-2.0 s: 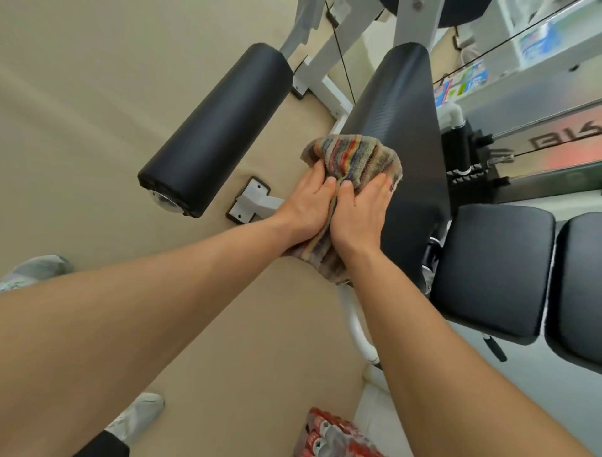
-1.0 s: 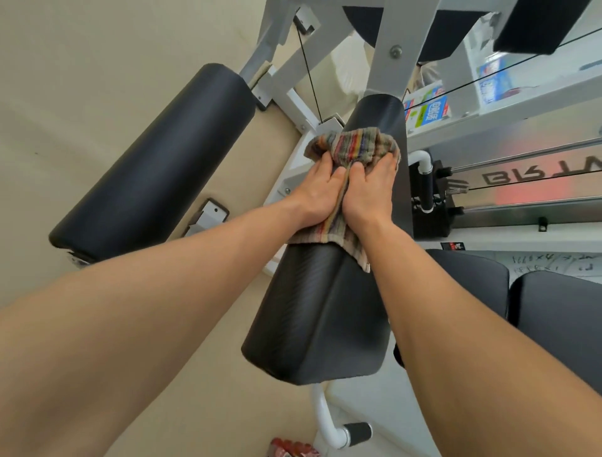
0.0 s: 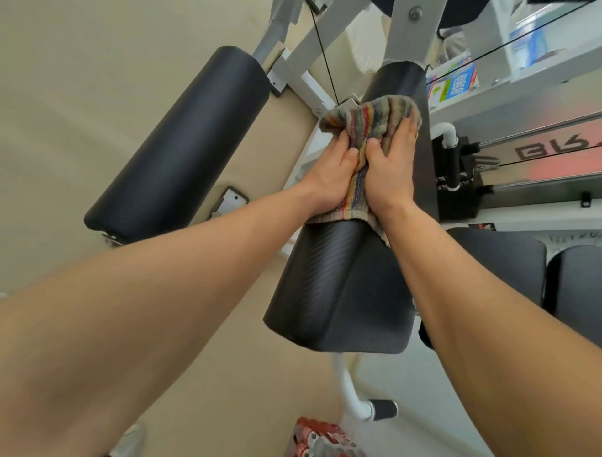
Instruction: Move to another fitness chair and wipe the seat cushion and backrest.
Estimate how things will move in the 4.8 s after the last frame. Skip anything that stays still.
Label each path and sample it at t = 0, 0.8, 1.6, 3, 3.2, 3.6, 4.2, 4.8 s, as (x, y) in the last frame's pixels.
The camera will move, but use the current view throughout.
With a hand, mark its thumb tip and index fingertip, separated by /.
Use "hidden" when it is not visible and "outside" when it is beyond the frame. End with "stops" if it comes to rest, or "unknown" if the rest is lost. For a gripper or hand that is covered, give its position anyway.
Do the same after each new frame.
striped multicolored towel: (362, 155) (323, 301) outside (564, 301) (536, 234) (525, 114) (428, 114) (429, 114)
left hand: (354, 153)/(353, 134) (296, 325)/(284, 280) outside (569, 294)/(562, 276) (533, 224)/(538, 213) (538, 79)/(540, 70) (428, 107)/(406, 116) (434, 96)/(402, 102)
right hand: (373, 140)/(409, 117) (314, 340)/(351, 297) outside (595, 288)/(581, 272) (561, 223)/(542, 216) (521, 131)/(532, 111) (447, 132)/(426, 121) (445, 128)/(434, 123)

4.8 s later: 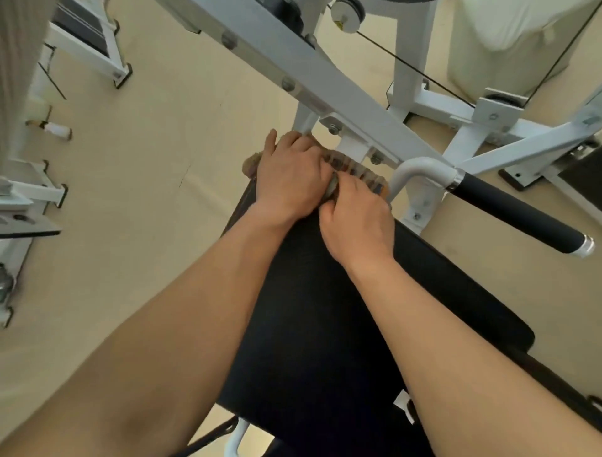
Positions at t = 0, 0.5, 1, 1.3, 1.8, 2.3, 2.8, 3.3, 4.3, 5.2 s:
striped multicolored towel: (329, 174) (319, 176) (402, 237) (454, 284) (475, 260) (475, 307) (482, 310) (487, 316) (337, 312) outside
left hand: (318, 157)/(314, 166) (330, 151)/(314, 167) (399, 229)/(389, 220) (463, 267)/(433, 266) (535, 323)/(512, 312) (497, 286)/(467, 279) (493, 287)/(469, 283) (508, 292)/(485, 288) (323, 313)/(320, 296) outside
right hand: (330, 193)/(332, 185) (321, 180)/(325, 186) (409, 262)/(407, 235) (487, 297)/(456, 274) (522, 346)/(505, 333) (482, 289)/(461, 291) (495, 290)/(474, 283) (497, 299)/(477, 305) (348, 329)/(379, 301) outside

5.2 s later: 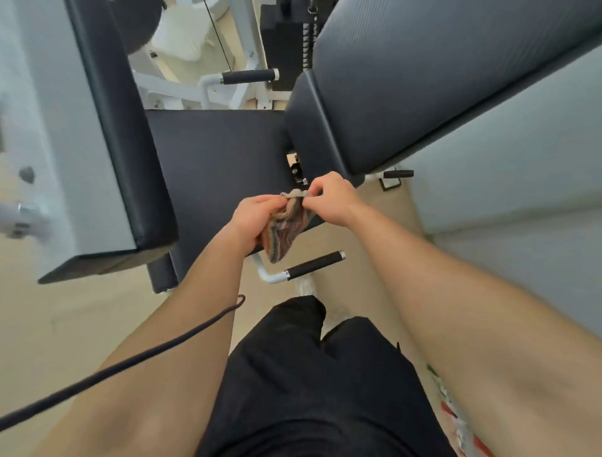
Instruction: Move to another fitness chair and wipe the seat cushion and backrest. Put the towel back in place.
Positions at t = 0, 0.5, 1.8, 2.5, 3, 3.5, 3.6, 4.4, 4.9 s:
striped multicolored towel: (286, 224) (278, 337) outside outside outside outside outside outside outside
left hand: (286, 200)/(291, 204) (231, 329)/(237, 333) outside outside outside outside outside outside outside
right hand: (304, 201)/(306, 203) (291, 358)/(294, 331) outside outside outside outside outside outside outside

